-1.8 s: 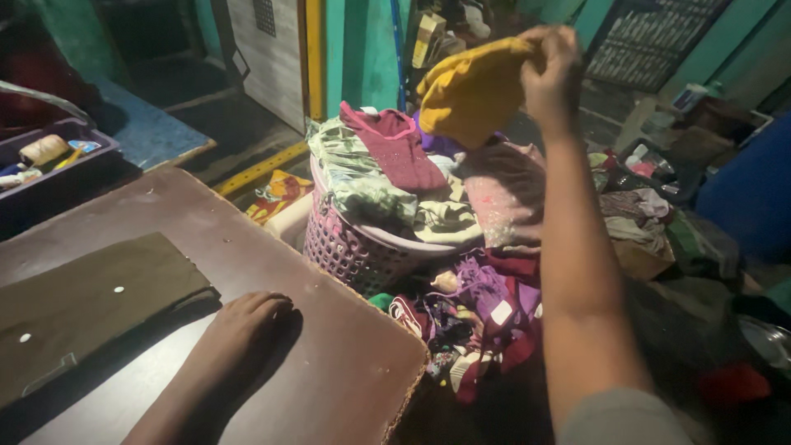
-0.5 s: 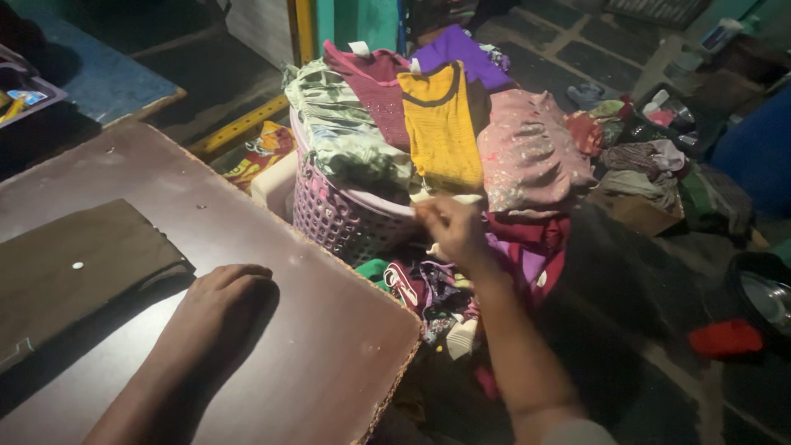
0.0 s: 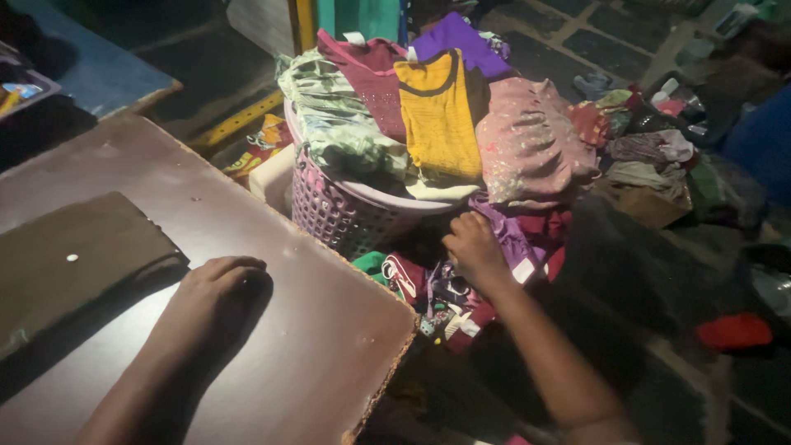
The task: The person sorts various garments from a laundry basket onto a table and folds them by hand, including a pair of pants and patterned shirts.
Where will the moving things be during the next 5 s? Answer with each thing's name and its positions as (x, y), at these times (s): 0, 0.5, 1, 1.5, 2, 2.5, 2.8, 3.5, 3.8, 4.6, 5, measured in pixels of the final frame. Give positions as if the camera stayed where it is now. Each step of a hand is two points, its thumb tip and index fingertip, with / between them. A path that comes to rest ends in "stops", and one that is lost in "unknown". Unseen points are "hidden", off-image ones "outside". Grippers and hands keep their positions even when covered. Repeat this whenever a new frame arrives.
yellow striped shirt: hidden hidden hidden hidden (433, 330) hidden hidden hidden (460, 333) (384, 155) (380, 155)
red garment with white stripes: (403, 277) (426, 276) (403, 272) (409, 267) (404, 261) (397, 285) stops
right hand: (446, 251)/(447, 245) (436, 263)/(433, 251) (423, 307)/(407, 271) (432, 280)/(426, 256) (423, 275)/(420, 269) (418, 295)/(412, 288) (413, 367)/(409, 364) (433, 334)/(428, 333) (508, 328)/(480, 302) (412, 145)/(407, 123) (346, 151)/(354, 115)

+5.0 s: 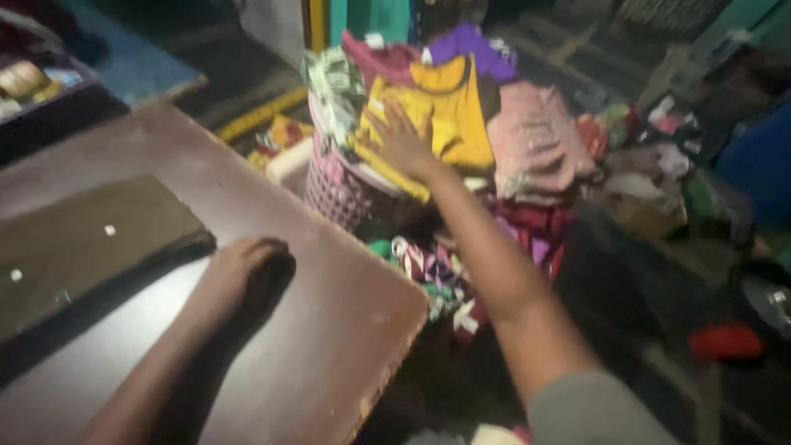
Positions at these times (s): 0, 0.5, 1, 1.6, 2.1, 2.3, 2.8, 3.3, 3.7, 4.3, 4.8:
plain green garment: (381, 250) (381, 250) (381, 250) (381, 250) (444, 299) (442, 297) hidden hidden hidden hidden hidden
green and white patterned garment: (442, 300) hidden hidden (441, 312) (459, 341) (456, 337) hidden hidden hidden hidden hidden
right hand: (360, 138)/(367, 105) (441, 292)/(427, 276) (422, 309)/(416, 302) (452, 310)/(436, 303) (465, 337)/(448, 329) (472, 328)/(447, 315) (410, 304)/(395, 279) (389, 280)/(375, 255) (383, 292)/(368, 266) (370, 285)/(359, 261) (374, 265)/(369, 249)

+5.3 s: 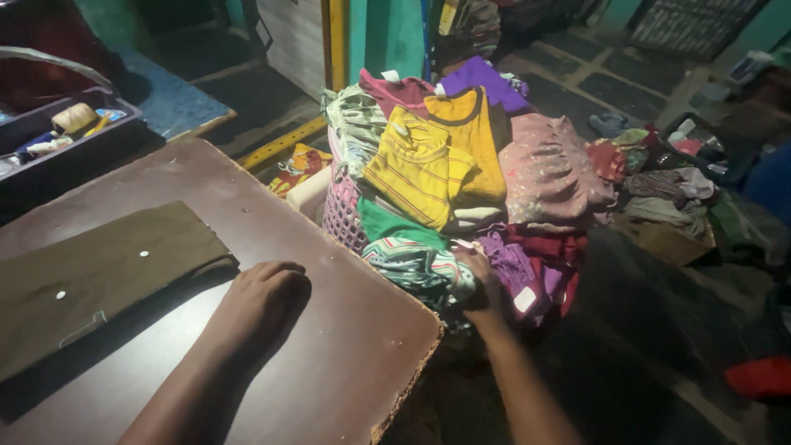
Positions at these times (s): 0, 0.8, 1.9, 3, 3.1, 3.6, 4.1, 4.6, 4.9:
red garment with white stripes: hidden hidden outside (11, 233) (103, 273) (138, 237) (218, 2) outside (521, 137)
plain green garment: (395, 226) (651, 84) (38, 295) (120, 261) stops
green and white patterned garment: (420, 269) (572, 280) (96, 405) (158, 365) (158, 365) (158, 365) (158, 365) (204, 297) (227, 264)
left hand: (302, 292)/(298, 293) (287, 302)/(289, 302) outside (93, 137)/(93, 123) (168, 228)/(167, 218) (156, 239)/(167, 224) outside (420, 1)/outside (496, 191)/(498, 163)
right hand: (453, 281)/(454, 261) (500, 266)/(504, 243) (176, 370)/(142, 353) (294, 144)/(289, 126) (298, 145)/(294, 125) (292, 171)/(288, 149) (308, 199)/(297, 190) (291, 214)/(288, 208) (287, 214)/(276, 203)

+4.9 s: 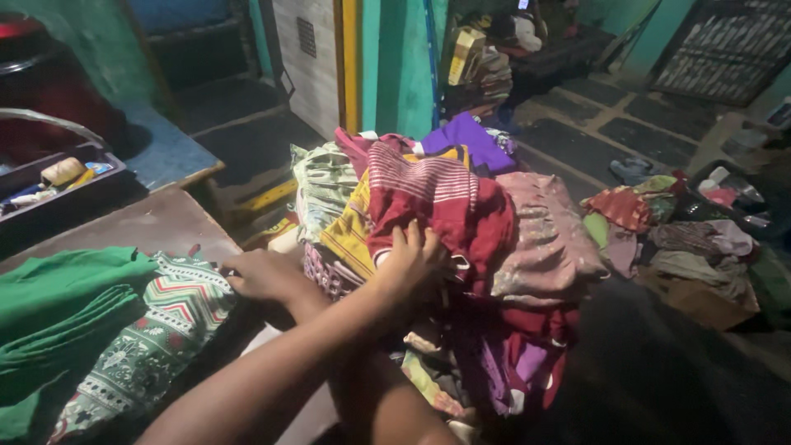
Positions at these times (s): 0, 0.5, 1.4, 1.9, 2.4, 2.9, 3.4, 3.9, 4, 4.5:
red garment with white stripes: (439, 220) (439, 218) (329, 296) stops
plain green garment: (62, 321) (62, 321) (62, 321) (22, 293) (48, 204) (67, 229) outside (51, 201) (49, 228) (89, 413)
green and white patterned garment: (148, 340) (161, 338) (124, 378) (86, 407) hidden hidden hidden hidden hidden hidden
left hand: (447, 260)/(451, 230) (477, 249)/(479, 208) (69, 307)/(41, 255) outside outside outside outside outside outside/(8, 299) outside/(103, 408)
right hand: (230, 280)/(221, 268) (236, 284)/(228, 270) (247, 273)/(239, 260) (231, 271)/(227, 261) outside (68, 195)/(44, 177) (181, 355)/(150, 351) (99, 317)/(89, 296) (104, 357)/(98, 335) outside

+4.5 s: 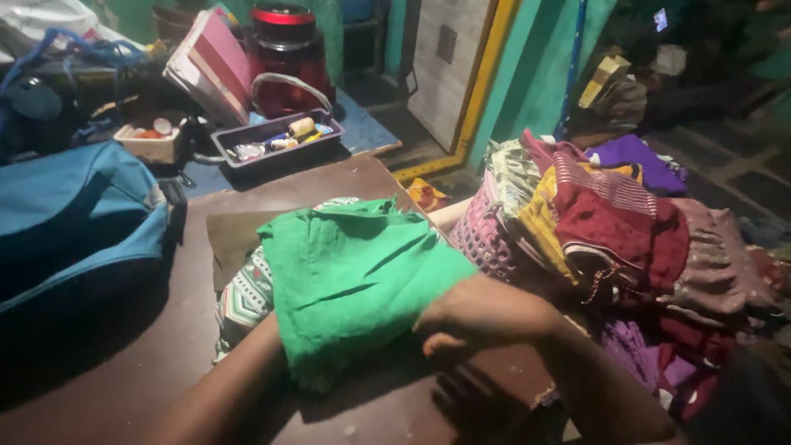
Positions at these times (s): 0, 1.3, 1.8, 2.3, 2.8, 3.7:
plain green garment: (358, 284) (458, 155) outside (584, 180) (590, 190) (571, 184)
green and white patterned garment: (245, 300) (245, 300) (245, 300) (245, 300) (245, 300) (322, 278)
left hand: (375, 310)/(390, 279) (349, 250)/(344, 209) (359, 280)/(365, 248) (358, 280)/(363, 247) (358, 280)/(364, 246) (326, 251)/(322, 221)
right hand: (428, 347)/(418, 322) (535, 167)/(526, 165) outside (592, 216)/(579, 201) (537, 168)/(546, 153) (378, 317)/(331, 275)

